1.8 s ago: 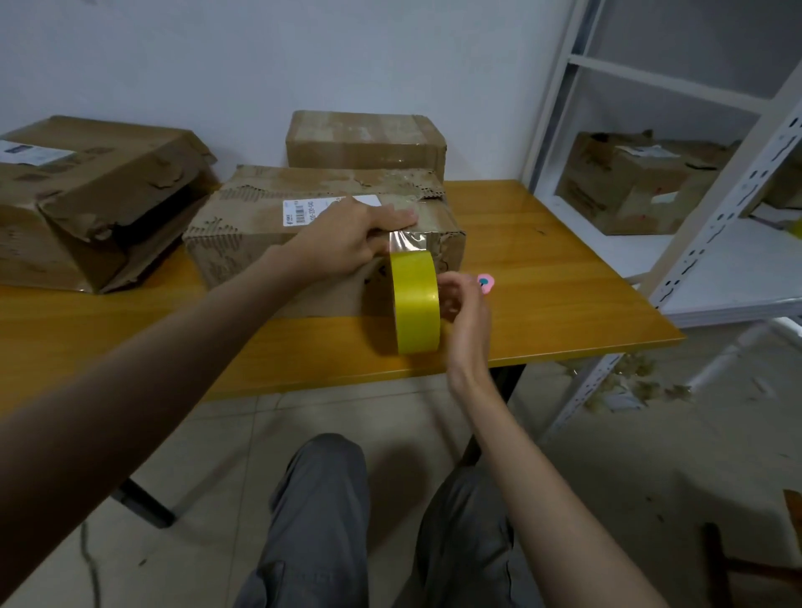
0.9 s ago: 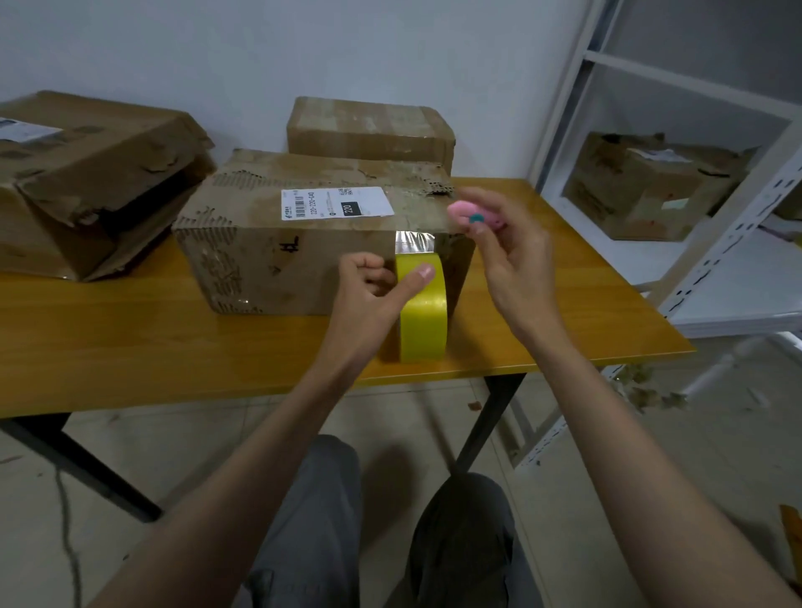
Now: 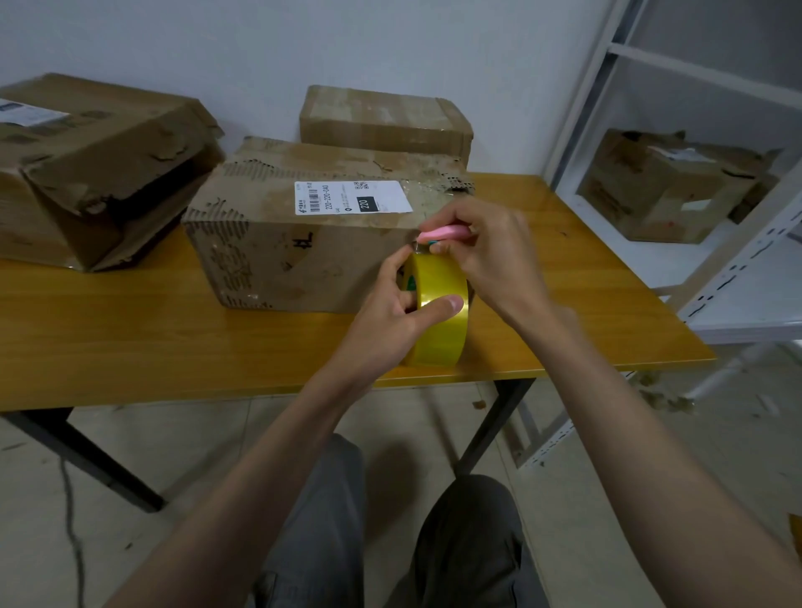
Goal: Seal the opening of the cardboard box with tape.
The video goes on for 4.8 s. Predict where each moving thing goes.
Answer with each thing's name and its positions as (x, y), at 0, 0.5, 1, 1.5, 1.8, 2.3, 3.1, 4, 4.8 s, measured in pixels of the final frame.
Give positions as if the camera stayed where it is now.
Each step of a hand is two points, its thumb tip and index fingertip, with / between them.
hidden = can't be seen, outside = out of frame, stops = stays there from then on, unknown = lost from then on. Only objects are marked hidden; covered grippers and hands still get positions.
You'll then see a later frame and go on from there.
yellow tape roll: (436, 308) (435, 309) (435, 310) (437, 308) (437, 308) (434, 326) (438, 334) (428, 328) (349, 311)
small pink box cutter: (445, 234) (446, 234) (440, 234) (450, 233) (444, 232) (516, 262) (503, 313) stops
left hand: (457, 300)/(413, 245) (457, 297)/(405, 248) (454, 291)/(403, 249) (457, 291)/(410, 247) (458, 290)/(410, 245) (451, 302)/(409, 260) (474, 343)/(416, 261) (403, 257)/(409, 265) (359, 192)/(360, 164)
right hand: (440, 244)/(426, 230) (447, 244)/(427, 233) (445, 241)/(423, 235) (450, 244)/(433, 233) (447, 238)/(428, 236) (504, 270)/(498, 252) (440, 303)/(427, 314) (427, 298)/(407, 322) (374, 244)/(372, 253)

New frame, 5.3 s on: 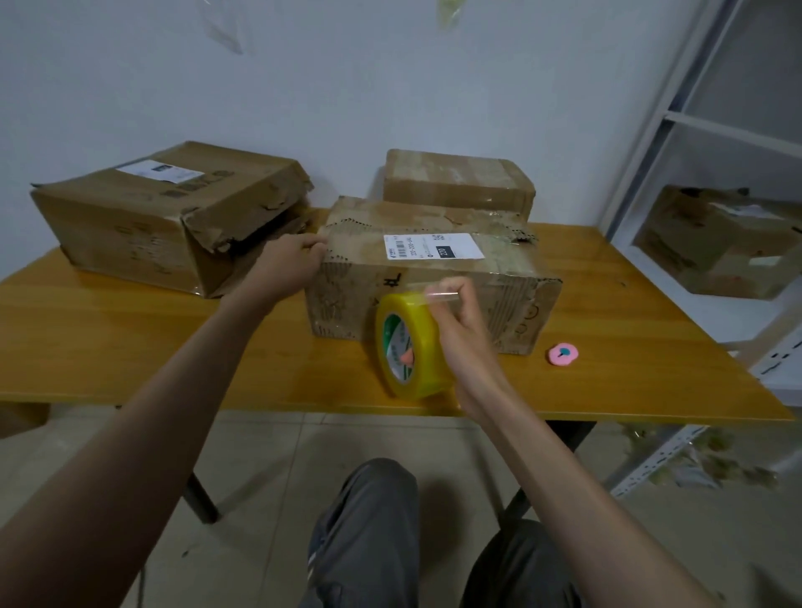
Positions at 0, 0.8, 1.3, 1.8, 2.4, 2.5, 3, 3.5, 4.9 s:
yellow tape roll: (411, 345) (446, 392) (453, 402) (405, 396) (373, 367) (370, 361) (376, 339) (382, 334) (366, 426)
long cardboard box with white label and QR code: (430, 273) (458, 282) stops
left hand: (326, 241)/(329, 236) (424, 309)/(436, 273) (402, 255)/(403, 244) (382, 180)/(373, 169) (366, 172)/(358, 168) (365, 177)/(359, 173) (367, 194)/(362, 190) (362, 221)/(360, 219) (357, 288)/(374, 265)
right hand: (426, 287)/(431, 297) (423, 279)/(424, 315) (396, 308)/(412, 307) (387, 310)/(396, 295) (367, 323)/(376, 321) (367, 322)/(377, 319) (369, 325)/(376, 325) (369, 326)/(375, 328) (368, 363)/(372, 361)

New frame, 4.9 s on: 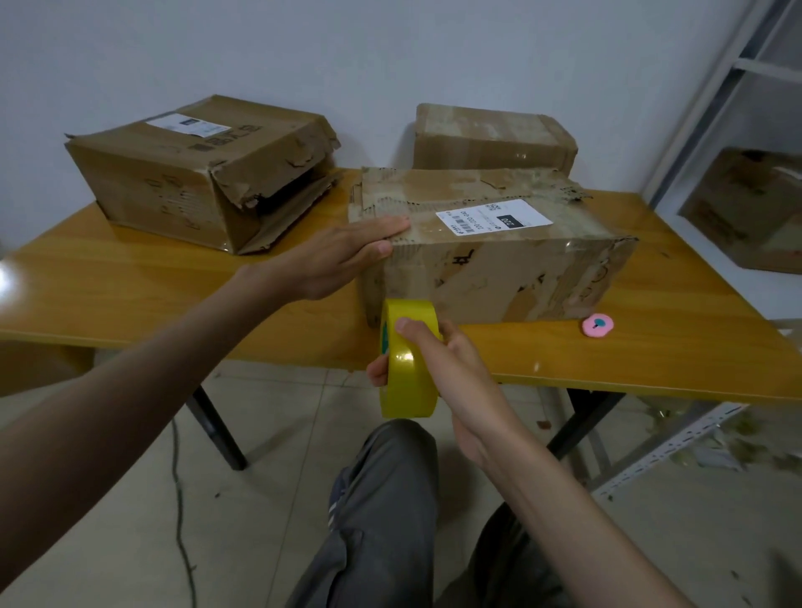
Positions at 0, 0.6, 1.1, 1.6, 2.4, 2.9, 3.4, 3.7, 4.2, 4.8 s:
yellow tape roll: (409, 357) (435, 520) (424, 516) (418, 499) (408, 483) (430, 476) (430, 476) (430, 476) (430, 476) (428, 137)
long cardboard box with white label and QR code: (489, 246) (497, 269) (501, 277) (500, 278) (501, 278) (497, 278) (490, 270) (501, 262) (497, 186) (483, 184)
left hand: (386, 244)/(403, 222) (389, 268)/(408, 244) (416, 301)/(414, 247) (428, 306)/(415, 248) (418, 330)/(402, 254) (415, 314)/(377, 253) (418, 310)/(369, 246) (420, 266)/(370, 207) (413, 108)/(366, 126) (392, 81)/(370, 126)
right hand: (396, 319)/(399, 319) (408, 377)/(406, 366) (388, 388)/(403, 377) (393, 391)/(403, 397) (409, 377)/(410, 400) (559, 314)/(594, 308) (617, 262)/(624, 274) (644, 211)/(646, 233) (620, 96)/(652, 133) (403, 166)/(408, 170)

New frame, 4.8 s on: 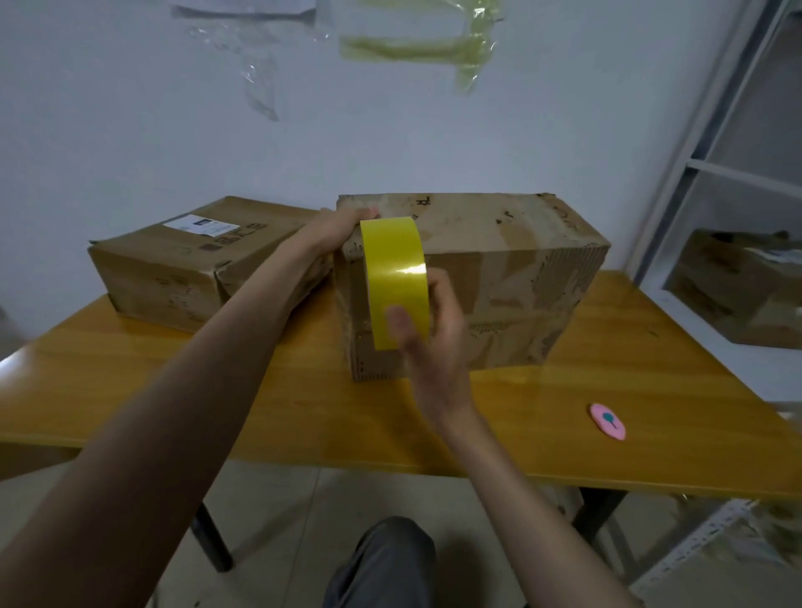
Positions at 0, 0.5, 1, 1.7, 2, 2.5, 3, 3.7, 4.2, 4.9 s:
yellow tape roll: (396, 283) (421, 274) (432, 251) (427, 340) (432, 340) (448, 405) (491, 388) (498, 380) (485, 341) (468, 337)
long cardboard box with white label and QR code: (466, 280) (454, 286) (454, 291) (456, 293) (455, 293) (458, 301) (452, 315) (441, 340) (426, 369) (428, 376)
left hand: (379, 198)/(362, 230) (378, 259)/(361, 190) (382, 270)/(382, 203) (381, 257)/(384, 223) (380, 257)/(382, 225) (390, 264)/(387, 231) (387, 241)/(379, 251) (352, 259)/(348, 270) (337, 348)/(331, 356) (424, 421)/(386, 311)
right hand: (378, 298)/(387, 291) (416, 282)/(409, 300) (433, 240)/(428, 272) (420, 317)/(417, 365) (421, 302)/(417, 343) (439, 360)/(436, 405) (476, 393)/(502, 368) (483, 385)/(525, 354) (496, 316)/(504, 306) (474, 310)/(492, 278)

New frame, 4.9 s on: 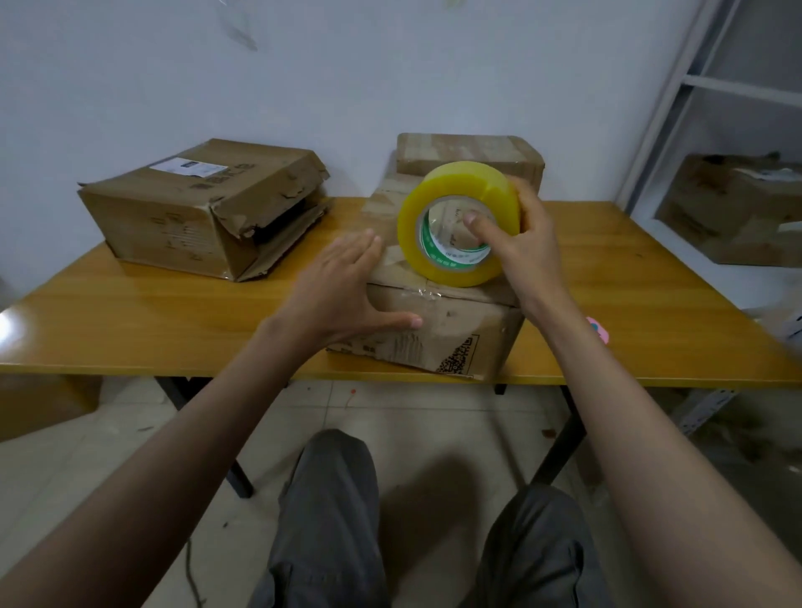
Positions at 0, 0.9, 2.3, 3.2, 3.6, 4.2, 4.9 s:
yellow tape roll: (459, 224) (587, 254) (566, 269) (329, 113) (334, 114) (346, 100) (516, 189)
long cardboard box with white label and QR code: (424, 286) (434, 273) (409, 259) (373, 254) (377, 251) (378, 251) (380, 237)
left hand: (421, 323)/(381, 230) (444, 319)/(395, 233) (326, 245)/(347, 255) (418, 292)/(317, 235) (410, 271)/(324, 207) (348, 191)/(325, 147) (350, 195)/(333, 170)
right hand: (465, 215)/(482, 185) (604, 247)/(599, 193) (531, 287)/(537, 274) (352, 138)/(373, 143) (357, 138)/(378, 137) (378, 121)/(403, 99) (534, 189)/(535, 140)

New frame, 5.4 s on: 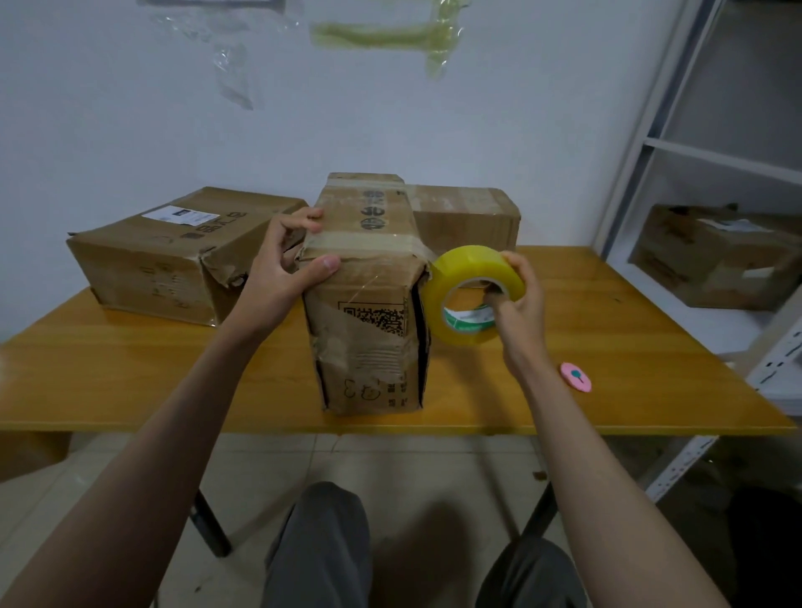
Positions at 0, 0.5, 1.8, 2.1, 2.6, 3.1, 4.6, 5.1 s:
small pink box cutter: (575, 376) hidden (470, 238) (463, 244) (454, 244) (446, 250) (514, 346) (514, 346)
left hand: (337, 258)/(323, 230) (338, 257)/(326, 231) (443, 250)/(442, 260) (438, 254)/(440, 260) (432, 257)/(434, 258) (432, 262)/(441, 268) (463, 222)/(460, 235) (451, 227)/(432, 257)
right hand: (486, 298)/(488, 262) (551, 354)/(551, 350) (458, 243)/(456, 226) (444, 243)/(457, 241) (449, 251)/(451, 243) (451, 237)/(440, 242) (468, 274)/(478, 248) (462, 274)/(472, 246)

